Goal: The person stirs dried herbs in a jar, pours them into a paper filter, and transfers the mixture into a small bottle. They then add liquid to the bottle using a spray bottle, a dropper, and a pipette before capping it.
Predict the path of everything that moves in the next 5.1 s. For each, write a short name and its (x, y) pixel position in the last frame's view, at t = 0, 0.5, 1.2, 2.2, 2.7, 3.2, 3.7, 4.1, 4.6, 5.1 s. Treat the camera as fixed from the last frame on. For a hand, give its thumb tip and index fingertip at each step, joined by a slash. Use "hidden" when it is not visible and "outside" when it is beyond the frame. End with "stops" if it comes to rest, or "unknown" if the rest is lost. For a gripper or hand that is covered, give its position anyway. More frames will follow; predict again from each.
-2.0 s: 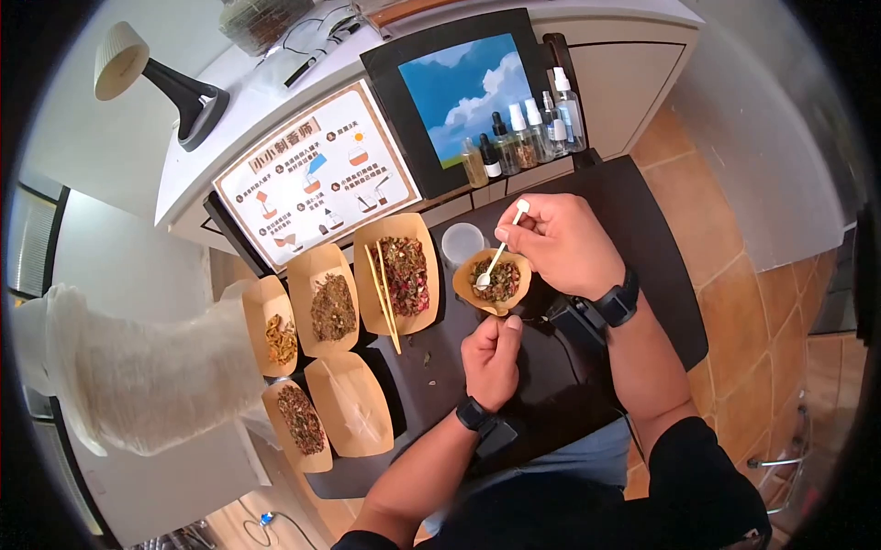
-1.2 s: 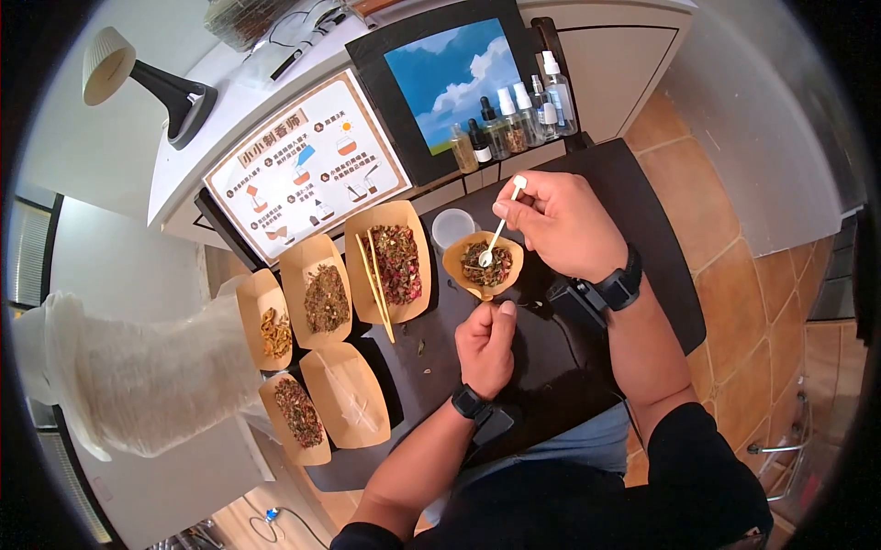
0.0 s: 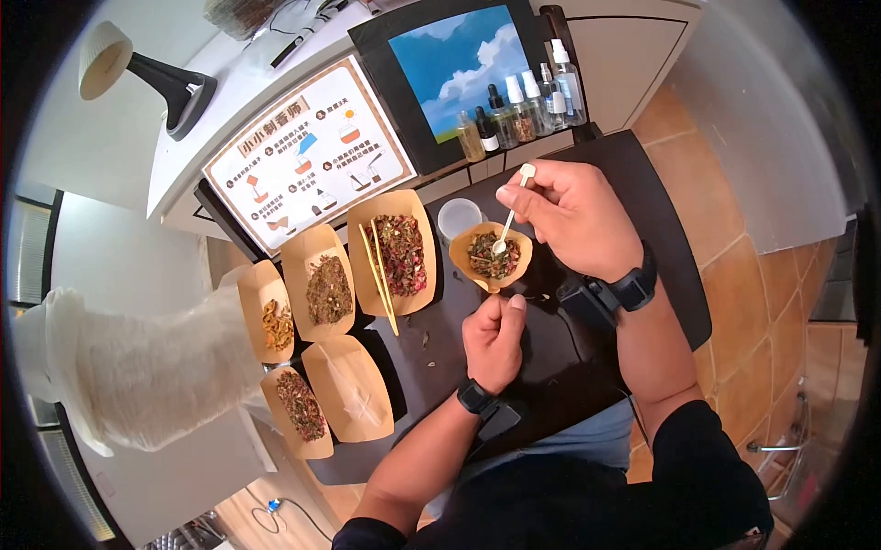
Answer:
small white plastic spoon: (512, 212) (510, 222) (505, 225) (495, 221) (504, 219) (516, 218) (513, 225) (506, 233) (508, 219) (496, 223)
left hand: (518, 299)/(510, 330) (506, 298)/(509, 322) (503, 296)/(522, 293) (513, 299)/(522, 312) stops
right hand: (506, 193)/(516, 203) (504, 212)/(508, 219) (500, 221)/(504, 219) (494, 202)/(499, 211) (498, 203)/(503, 209) (507, 200)/(513, 209) (506, 204)/(512, 211) (500, 215)/(506, 221) (501, 206)/(505, 212) (494, 212)/(496, 216)

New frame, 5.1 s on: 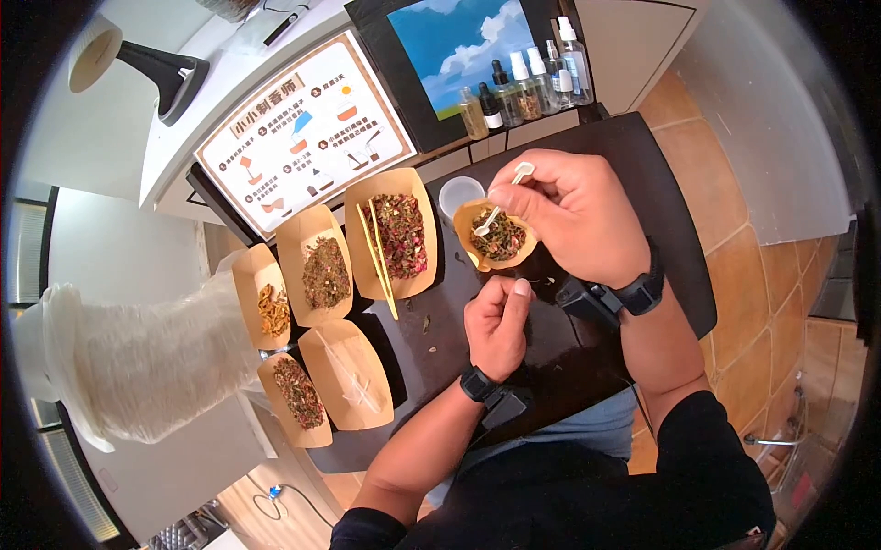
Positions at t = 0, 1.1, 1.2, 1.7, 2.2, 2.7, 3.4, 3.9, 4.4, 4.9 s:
right hand: (501, 190)/(503, 194) (507, 193)/(508, 190) (503, 196)/(504, 191) (508, 199)/(510, 192) stops

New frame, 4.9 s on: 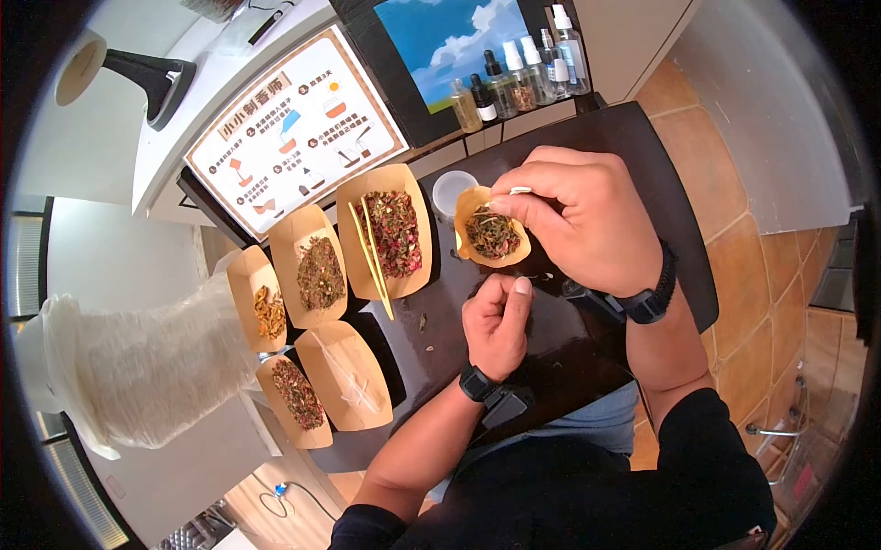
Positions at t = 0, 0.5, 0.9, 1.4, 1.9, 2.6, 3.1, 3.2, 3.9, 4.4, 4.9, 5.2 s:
small white plastic spoon: (502, 201) (504, 200) (504, 199) (508, 196) (514, 186) (499, 199) (506, 191) (504, 196) (504, 184) (506, 179) stops
right hand: (508, 198)/(509, 188) (508, 196)/(509, 185) (507, 190)/(510, 186) (503, 182)/(508, 188) (508, 177)/(513, 184) (498, 187)/(501, 190) (504, 182)/(506, 186) (500, 188)/(500, 192) (501, 176)/(504, 180) (502, 166)/(513, 176) (511, 163)/(524, 172) (511, 166)/(525, 175)

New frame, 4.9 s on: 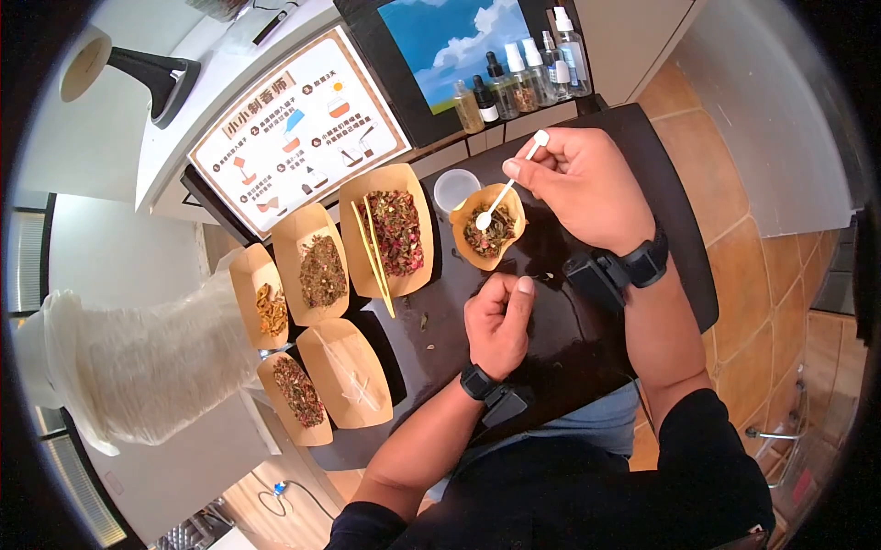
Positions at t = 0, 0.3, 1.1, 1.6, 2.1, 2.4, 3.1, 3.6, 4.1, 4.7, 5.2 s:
small white plastic spoon: (512, 180) (513, 179) (519, 199) (515, 193) (516, 184) (511, 181) (498, 183) (506, 176) (511, 178) (514, 176) (506, 186)
right hand: (512, 164)/(525, 173) (512, 166)/(526, 176) (513, 179)/(525, 186) (513, 179)/(523, 185) (513, 164)/(525, 172) (507, 165)/(519, 174) (502, 163)/(508, 166) (506, 160)/(514, 165) (513, 158)/(520, 164) (514, 159)/(521, 164) (506, 168)/(514, 172)

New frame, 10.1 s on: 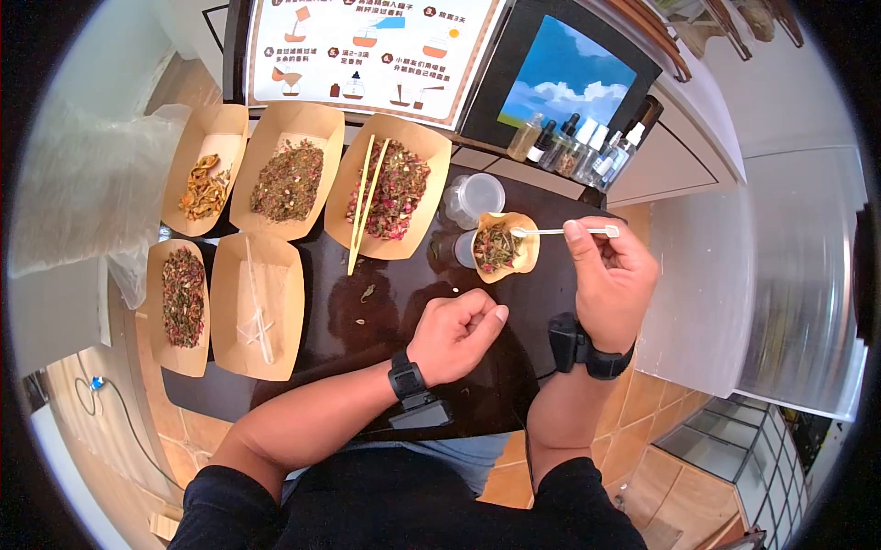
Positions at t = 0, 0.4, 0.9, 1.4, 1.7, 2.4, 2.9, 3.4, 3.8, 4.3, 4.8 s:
small white plastic spoon: (564, 231) (568, 232) (560, 237) (564, 231) (554, 233) (553, 231) (561, 232) (549, 244) (534, 249) (548, 245) (555, 248)
right hand: (575, 224)/(577, 229) (575, 223)/(577, 231) (566, 228)/(571, 235) (571, 224)/(573, 229) (563, 226)/(566, 231) (560, 226)/(562, 229) (568, 227)/(570, 230) (554, 238)/(557, 239) (544, 242)/(549, 244) (553, 241)/(558, 244) (558, 244)/(562, 245)

